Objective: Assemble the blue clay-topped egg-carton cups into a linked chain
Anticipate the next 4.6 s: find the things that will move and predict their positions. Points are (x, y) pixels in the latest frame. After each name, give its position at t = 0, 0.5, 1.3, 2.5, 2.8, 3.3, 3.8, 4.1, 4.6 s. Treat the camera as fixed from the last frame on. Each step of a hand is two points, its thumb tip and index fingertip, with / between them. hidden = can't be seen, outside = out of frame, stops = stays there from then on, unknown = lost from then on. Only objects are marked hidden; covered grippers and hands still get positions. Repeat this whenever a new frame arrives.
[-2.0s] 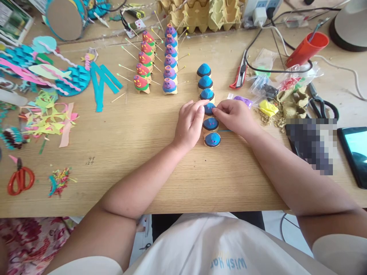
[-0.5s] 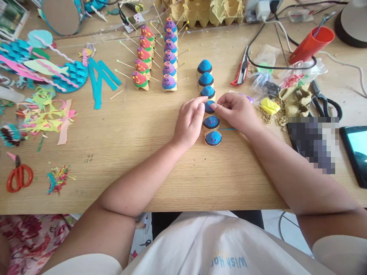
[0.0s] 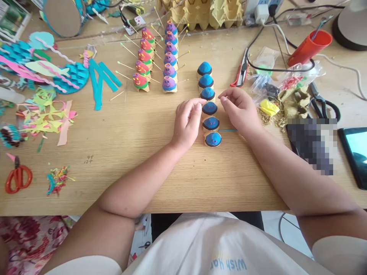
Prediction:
strip of blue clay-topped egg-carton cups: (209, 101) (209, 101) (209, 101) (209, 101) (209, 101) (209, 101) (209, 91) stops
small piece of purple clay: (222, 98) (225, 95) (224, 95) (217, 112) (212, 108) hidden hidden hidden (214, 112)
left hand: (200, 103)/(206, 103) (204, 107)/(205, 102) (206, 108)/(207, 104) (214, 113)/(214, 112) (210, 110)/(210, 105) (199, 107)/(200, 96) (201, 107)/(201, 94) (206, 109)/(207, 100) (216, 114)/(214, 112)
right hand: (217, 96)/(220, 100) (219, 91)/(227, 91) (219, 91)/(223, 94) (217, 105)/(216, 118) (216, 104)/(217, 109) (221, 95)/(221, 111) (216, 96)/(222, 102) (224, 92)/(225, 106) (215, 104)/(217, 120)

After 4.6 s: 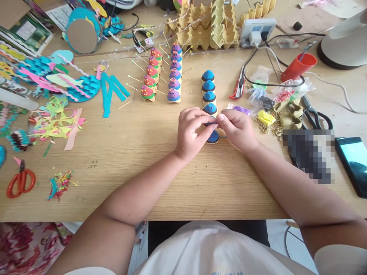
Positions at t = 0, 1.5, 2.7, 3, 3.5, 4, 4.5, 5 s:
left hand: (217, 123)/(215, 121) (207, 118)/(210, 114) (213, 121)/(213, 117) (215, 122)/(214, 121) (215, 123)/(213, 121) (211, 120)/(210, 119) (212, 121)/(212, 117) (210, 121)/(212, 115)
right hand: (216, 114)/(217, 129) (219, 112)/(219, 118) (215, 119)/(218, 128) (215, 122)/(217, 131) (214, 120)/(216, 127) (219, 109)/(220, 117) (230, 95)/(228, 112) (227, 100)/(224, 115)

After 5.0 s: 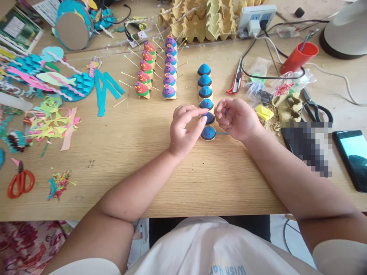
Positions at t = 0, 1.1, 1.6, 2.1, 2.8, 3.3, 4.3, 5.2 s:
right hand: (222, 95)/(219, 110) (214, 107)/(217, 115) (213, 108)/(213, 113) (213, 106)/(214, 116) (213, 101)/(215, 115) (211, 106)/(214, 121) (208, 113)/(211, 117) (209, 111)/(212, 119)

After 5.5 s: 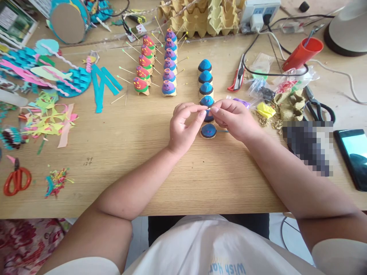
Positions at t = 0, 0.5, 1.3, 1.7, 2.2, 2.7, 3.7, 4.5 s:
small piece of purple clay: (208, 109) (208, 110) (208, 110) (208, 110) (208, 111) (208, 110) (208, 111) (209, 117)
left hand: (205, 112)/(207, 110) (206, 111)/(205, 113) (206, 111)/(206, 113) (204, 110)/(205, 112) (206, 111)/(207, 112) (204, 109)/(206, 110) (198, 111)/(204, 110) (201, 118)/(203, 121)
right hand: (210, 106)/(212, 115) (209, 107)/(211, 117) (209, 111)/(211, 115) (210, 106)/(212, 114) (206, 111)/(213, 114) (206, 112)/(213, 112) (204, 115)/(211, 116) (206, 118)/(214, 119)

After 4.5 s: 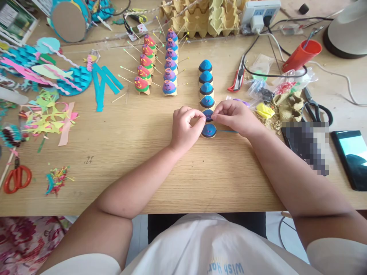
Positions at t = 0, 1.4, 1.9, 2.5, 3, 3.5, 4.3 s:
right hand: (206, 118)/(214, 118) (206, 119)/(213, 121) (206, 121)/(213, 121) (206, 121)/(215, 120) (206, 120)/(215, 120) (205, 120)/(215, 120) (205, 123)/(214, 107)

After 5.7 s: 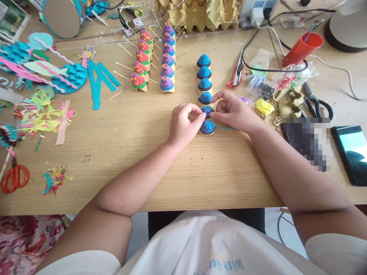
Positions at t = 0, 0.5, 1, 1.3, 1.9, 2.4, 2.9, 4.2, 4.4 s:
left hand: (201, 114)/(199, 116) (201, 114)/(199, 116) (198, 113)/(198, 114) (198, 116)/(199, 113) (197, 116)/(199, 113) (198, 115)/(198, 112) (198, 113)/(198, 111) (209, 113)/(209, 106) (210, 114)/(211, 112)
right hand: (205, 117)/(211, 104) (206, 117)/(211, 104) (209, 114)/(212, 102) (207, 118)/(211, 103) (205, 118)/(210, 104) (223, 104)/(224, 93) (223, 88)/(228, 89) (208, 112)/(211, 117) (208, 115)/(211, 120)

